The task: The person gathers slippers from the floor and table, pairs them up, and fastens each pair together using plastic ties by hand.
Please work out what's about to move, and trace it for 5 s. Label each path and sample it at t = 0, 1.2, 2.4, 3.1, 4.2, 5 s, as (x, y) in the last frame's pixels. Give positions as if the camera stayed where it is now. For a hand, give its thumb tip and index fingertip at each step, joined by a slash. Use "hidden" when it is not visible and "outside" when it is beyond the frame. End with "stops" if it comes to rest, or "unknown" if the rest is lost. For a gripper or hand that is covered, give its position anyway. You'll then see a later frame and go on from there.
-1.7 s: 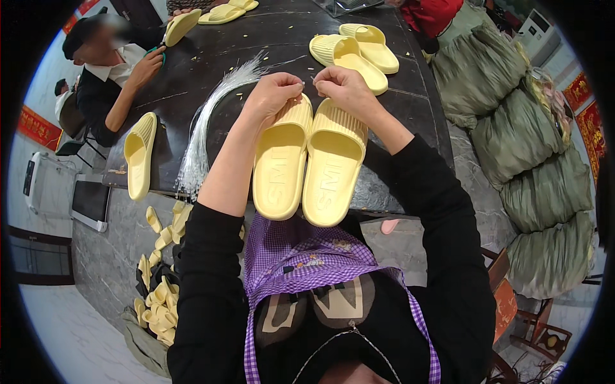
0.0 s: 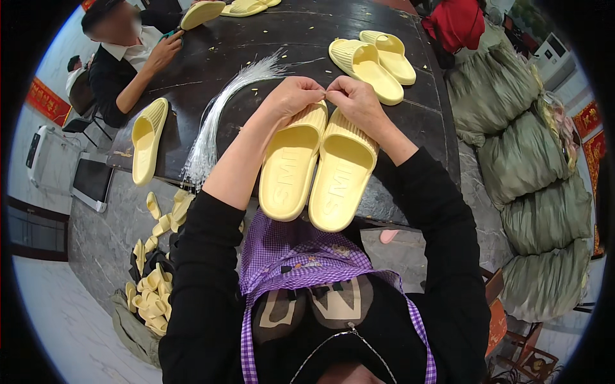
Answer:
yellow slipper: (290, 163) (207, 32) (214, 40) stops
yellow slipper: (342, 171) outside (242, 26) stops
yellow slipper: (365, 69) (364, 72) (314, 150) (302, 155) stops
yellow slipper: (389, 56) (390, 53) (353, 107) stops
thin white plastic tie: hidden hidden hidden (227, 98) (354, 95) (381, 111)
left hand: (323, 94)/(324, 95) (221, 16)/(223, 15) (204, 110)/(202, 111) (208, 115)/(207, 114) (329, 120)/(331, 114) (376, 127)/(381, 127)
right hand: (330, 92)/(329, 92) (368, 55)/(378, 50) (345, 119)/(350, 110) (234, 94)/(236, 100) (361, 84)/(356, 92) (375, 88)/(380, 91)

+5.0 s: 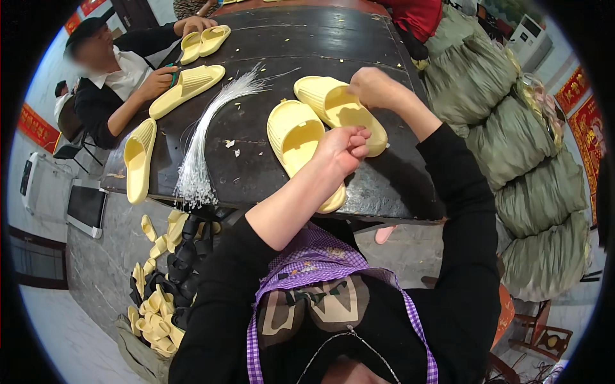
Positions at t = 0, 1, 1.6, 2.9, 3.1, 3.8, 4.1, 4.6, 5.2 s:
yellow slipper: (300, 149) (300, 149) (300, 149) (300, 149) (300, 149) (300, 149) (300, 149) (300, 149) (268, 167)
yellow slipper: (341, 113) (332, 133) (335, 133) (330, 181) (326, 184) (329, 189) (330, 191) (331, 186) (324, 177)
thin white plastic tie: (359, 113) (325, 86) (327, 89) (314, 118) (298, 137) (297, 137) (286, 139) (307, 130) (273, 113)
left hand: (356, 129)/(360, 128) (346, 114)/(345, 110) (330, 128)/(337, 124) (284, 149)/(288, 153) (287, 154)/(292, 160) (297, 154)/(298, 159) (285, 167)/(283, 172) (277, 177)/(275, 181) (282, 140)/(282, 141)
right hand: (352, 91)/(357, 94) (313, 79)/(320, 82) (333, 84)/(334, 84) (323, 126)/(323, 127) (314, 128)/(309, 126) (310, 131)/(307, 128) (297, 129)/(295, 126) (317, 120)/(317, 117) (280, 112)/(281, 111)

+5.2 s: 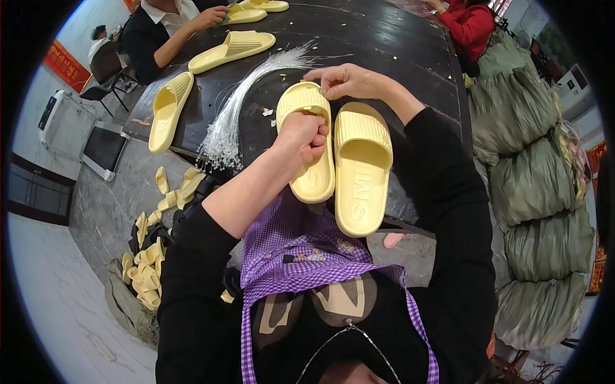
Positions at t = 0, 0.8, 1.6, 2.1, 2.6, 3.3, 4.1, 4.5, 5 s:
yellow slipper: (362, 167) (362, 167) (343, 158) (344, 160) (344, 161) (344, 160) (344, 162) (344, 161) (342, 165)
thin white plastic tie: (319, 91) (326, 90) (338, 86) (341, 81) (348, 82) stops
left hand: (322, 120)/(322, 121) (313, 120)/(313, 118) (316, 117)/(313, 124) (341, 88)/(342, 86) (343, 81)/(344, 81) (346, 85)/(346, 86) (346, 89)/(344, 92) (345, 87)/(345, 89) (346, 83)/(347, 82)
right hand: (326, 92)/(327, 91) (334, 97)/(337, 98) (339, 80)/(341, 81) (343, 76)/(343, 77) (356, 86)/(355, 88) (357, 89)/(355, 87) (359, 91)/(356, 92) (351, 88)/(349, 88) (351, 87)/(349, 91)

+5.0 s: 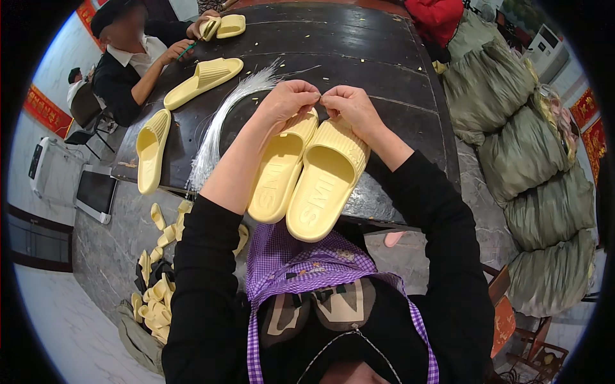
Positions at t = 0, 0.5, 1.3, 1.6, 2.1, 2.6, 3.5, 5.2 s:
yellow slipper: (282, 165) (280, 166) (277, 163) (281, 160) (295, 120) (273, 80) (242, 31) hidden
yellow slipper: (327, 179) (326, 179) (325, 187) (334, 175) (358, 124) (278, 28) (272, 29) hidden
yellow slipper: (152, 150) (152, 150) (152, 150) (152, 150) (152, 150) (152, 150) (167, 148) (168, 150)
yellow slipper: (203, 82) (203, 82) (203, 82) hidden hidden hidden (195, 79) (197, 66)
left hand: (318, 96)/(319, 95) (320, 102)/(320, 101) (274, 94)/(275, 78) unknown
right hand: (323, 100)/(323, 103) (327, 102)/(325, 105) (332, 145)/(322, 131) (322, 146)/(312, 141) (328, 59)/(326, 58) (252, 71)/(244, 69) (222, 81)/(223, 72) (238, 58)/(239, 55)

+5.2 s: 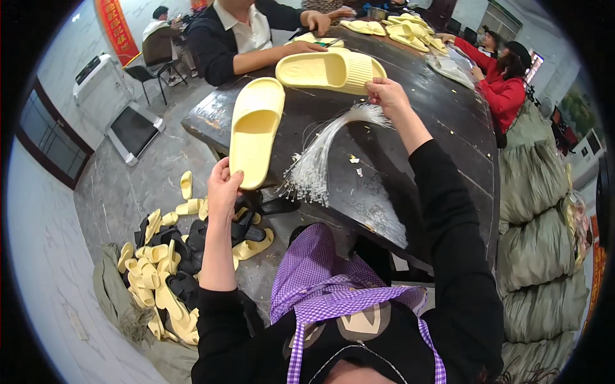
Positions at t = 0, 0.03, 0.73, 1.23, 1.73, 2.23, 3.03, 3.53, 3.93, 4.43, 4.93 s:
yellow slipper: (255, 132) (255, 132) (262, 122) (281, 107) (290, 94) (290, 94) (261, 129) (257, 133) (352, 86) (464, 148) (443, 141)
yellow slipper: (331, 72) (332, 73) (331, 85) (348, 66) (352, 67) (347, 67) (298, 90) (284, 114) (380, 76) (477, 136) (457, 132)
left hand: (242, 170)/(234, 158) (242, 170)/(234, 158) (248, 157)/(249, 150) (262, 165)/(246, 161) (271, 327)/(273, 328) (288, 347)/(291, 348) (248, 156)/(240, 156) (264, 151)/(248, 147) (239, 202)/(233, 193) (225, 283)/(226, 287) (202, 266)/(202, 269)
right hand: (365, 85)/(365, 83) (365, 85)/(366, 84) (379, 86)/(378, 85) (390, 64)/(389, 67) (380, 62)/(380, 65) (353, 54)/(347, 44) (318, 91)/(318, 82) (260, 110)/(266, 104) (366, 62)/(371, 60) (483, 131)/(483, 129) (473, 101)/(467, 91)

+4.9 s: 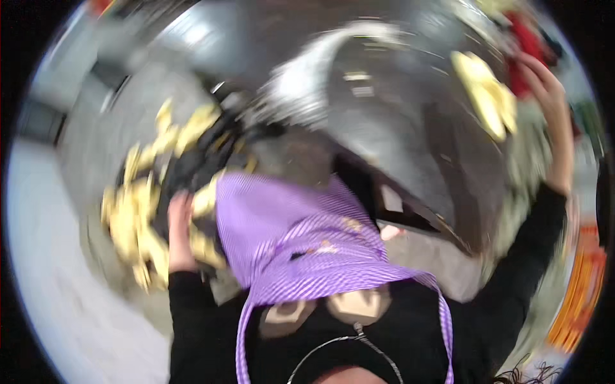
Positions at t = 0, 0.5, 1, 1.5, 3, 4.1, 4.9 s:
nested pair of yellow slippers: (204, 200) (204, 200) (204, 200) (208, 199) (207, 221) (209, 222) (212, 227)
pair of black slippers: (230, 247) (230, 247) (230, 247) (239, 247) (207, 243) (214, 254) (205, 249)
left hand: (189, 196)/(188, 199) (261, 253)/(262, 258) (230, 241)/(246, 247) (245, 235)/(257, 250) (232, 251)/(220, 255) (234, 257)/(240, 256) (227, 246)/(233, 241)
right hand: (525, 69)/(519, 55) (122, 107)/(127, 99) (210, 162)/(212, 161) (225, 192)/(225, 181) (221, 225)/(220, 224) (217, 223)/(221, 228) (219, 227)/(224, 231)

